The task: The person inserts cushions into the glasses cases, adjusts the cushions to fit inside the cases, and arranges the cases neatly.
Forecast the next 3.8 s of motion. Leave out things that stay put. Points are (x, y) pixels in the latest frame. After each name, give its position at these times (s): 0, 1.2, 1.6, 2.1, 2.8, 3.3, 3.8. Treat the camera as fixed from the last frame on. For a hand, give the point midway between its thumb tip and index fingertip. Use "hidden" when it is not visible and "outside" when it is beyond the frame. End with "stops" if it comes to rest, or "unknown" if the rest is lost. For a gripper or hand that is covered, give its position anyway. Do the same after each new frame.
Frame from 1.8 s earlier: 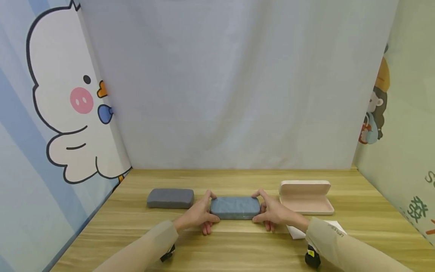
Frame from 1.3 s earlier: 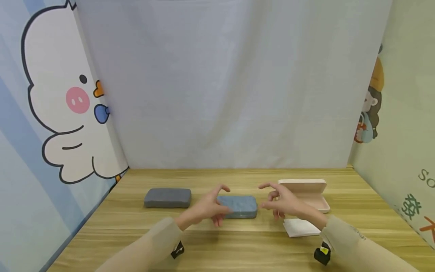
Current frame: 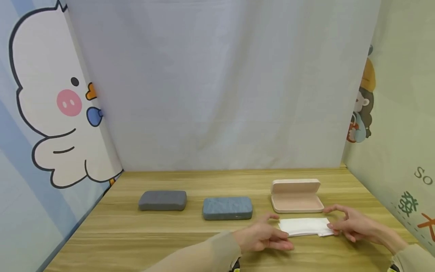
white folded tissue cushion: (306, 227) (306, 225) (307, 224) (303, 207) (297, 200) stops
left hand: (277, 222) (283, 226) (284, 225) (279, 207) (274, 199) (275, 203) (271, 203)
right hand: (317, 215) (317, 221) (317, 219) (316, 206) (307, 197) stops

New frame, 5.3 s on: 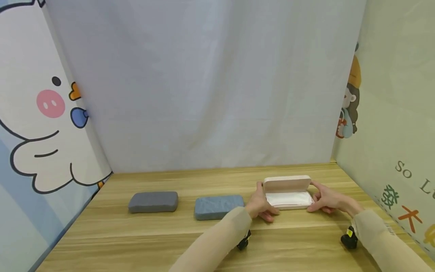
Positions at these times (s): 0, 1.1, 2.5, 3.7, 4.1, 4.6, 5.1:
left hand: (266, 194) (266, 194) (267, 196) (268, 197) (267, 198) (266, 197) (256, 178)
right hand: (299, 189) (298, 189) (301, 188) (297, 192) (297, 192) (298, 192) (293, 169)

